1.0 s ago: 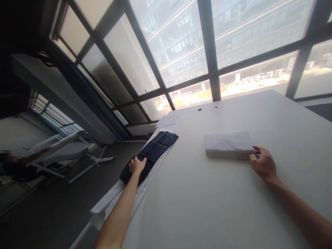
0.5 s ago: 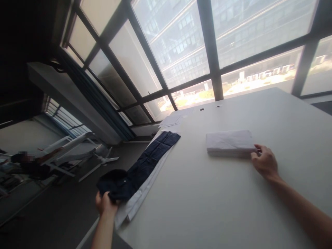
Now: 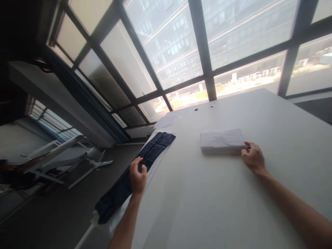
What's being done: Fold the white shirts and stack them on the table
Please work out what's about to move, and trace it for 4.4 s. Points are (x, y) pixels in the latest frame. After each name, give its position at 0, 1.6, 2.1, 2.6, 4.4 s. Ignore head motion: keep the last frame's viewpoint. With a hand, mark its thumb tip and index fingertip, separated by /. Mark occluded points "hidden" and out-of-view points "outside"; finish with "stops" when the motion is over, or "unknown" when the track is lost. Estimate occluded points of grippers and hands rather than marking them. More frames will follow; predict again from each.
white shirt: (222, 139) (141, 154) (144, 156) (129, 172) (148, 158)
left hand: (143, 167)/(142, 160) (126, 161)/(130, 158) (134, 161)/(125, 161) (108, 189)/(94, 187) unknown

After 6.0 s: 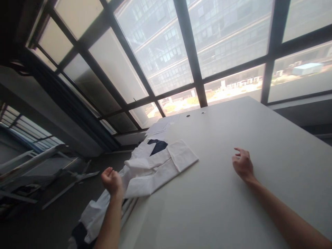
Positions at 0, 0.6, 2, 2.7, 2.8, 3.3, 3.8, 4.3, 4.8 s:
white shirt: (167, 163) (168, 166) (176, 166) (203, 173) (203, 173) (204, 178) (223, 207) (228, 204) (229, 192)
right hand: (235, 156)/(235, 149) (235, 156)/(233, 149) (234, 156)/(232, 150) (235, 155)/(233, 147) (228, 159)/(224, 155) (217, 172)/(213, 167) (245, 185)/(231, 180) (252, 173)/(243, 166) (252, 173)/(246, 165)

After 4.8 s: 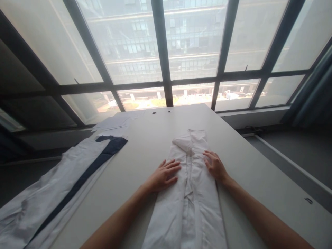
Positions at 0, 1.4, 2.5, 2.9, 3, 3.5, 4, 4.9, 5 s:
right hand: (206, 161)/(202, 156) (206, 165)/(204, 156) (204, 161)/(204, 155) (203, 163)/(202, 155) (203, 163)/(201, 156) (204, 163)/(202, 155) (204, 161)/(204, 154) (200, 173)/(196, 166) (198, 172)/(193, 163)

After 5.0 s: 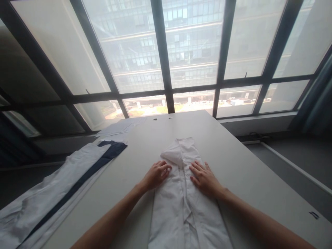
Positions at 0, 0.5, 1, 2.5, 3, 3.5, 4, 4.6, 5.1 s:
white shirt: (185, 192) (182, 187) (182, 188) (182, 185) stops
left hand: (169, 170)/(172, 169) (168, 148)/(166, 140) (165, 141)/(165, 139) unknown

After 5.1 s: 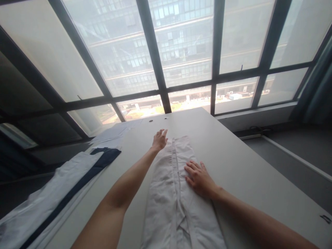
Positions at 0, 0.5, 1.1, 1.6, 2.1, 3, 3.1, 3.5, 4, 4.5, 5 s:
white shirt: (178, 192) (179, 193) (181, 194) (194, 192) (194, 193) (198, 194) (202, 194) (194, 190) stops
left hand: (167, 139)/(168, 131) (175, 152)/(170, 145) (176, 152)/(172, 146) (176, 152)/(173, 146) (176, 152)/(172, 146) (180, 160)/(175, 153) (182, 161)/(177, 153) (176, 156)/(171, 149) (186, 162)/(179, 153) (185, 162)/(179, 153) (181, 160)/(178, 154)
right hand: (187, 178)/(183, 169) (186, 178)/(183, 166) (172, 169)/(176, 165) (212, 149)/(208, 150) (201, 159)/(199, 152) (207, 156)/(206, 149) (210, 153)/(208, 147) (213, 153)/(210, 147) (213, 153)/(210, 150) stops

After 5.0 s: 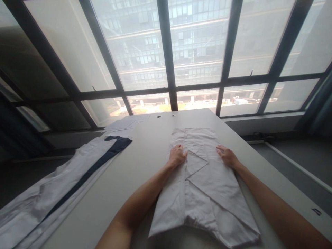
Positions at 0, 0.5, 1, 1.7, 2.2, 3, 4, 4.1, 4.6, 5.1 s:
white shirt: (199, 181) (196, 180) (187, 178) (187, 179) (188, 177) (188, 177) (189, 178) (189, 178) (189, 179) hidden
left hand: (187, 152)/(184, 148) (166, 148)/(167, 143) (158, 147)/(158, 142) (166, 152)/(166, 147) (168, 144)/(167, 140) (155, 143)/(154, 138) (188, 157)/(189, 150) (188, 158)/(189, 151) (169, 155)/(173, 156) unknown
right hand: (217, 150)/(215, 148) (216, 151)/(213, 148) (216, 151)/(213, 149) (206, 157)/(207, 150) (204, 156)/(205, 150) (205, 157)/(206, 151) (195, 170)/(189, 155) (195, 171)/(189, 155) (199, 160)/(195, 150) (198, 163)/(195, 160)

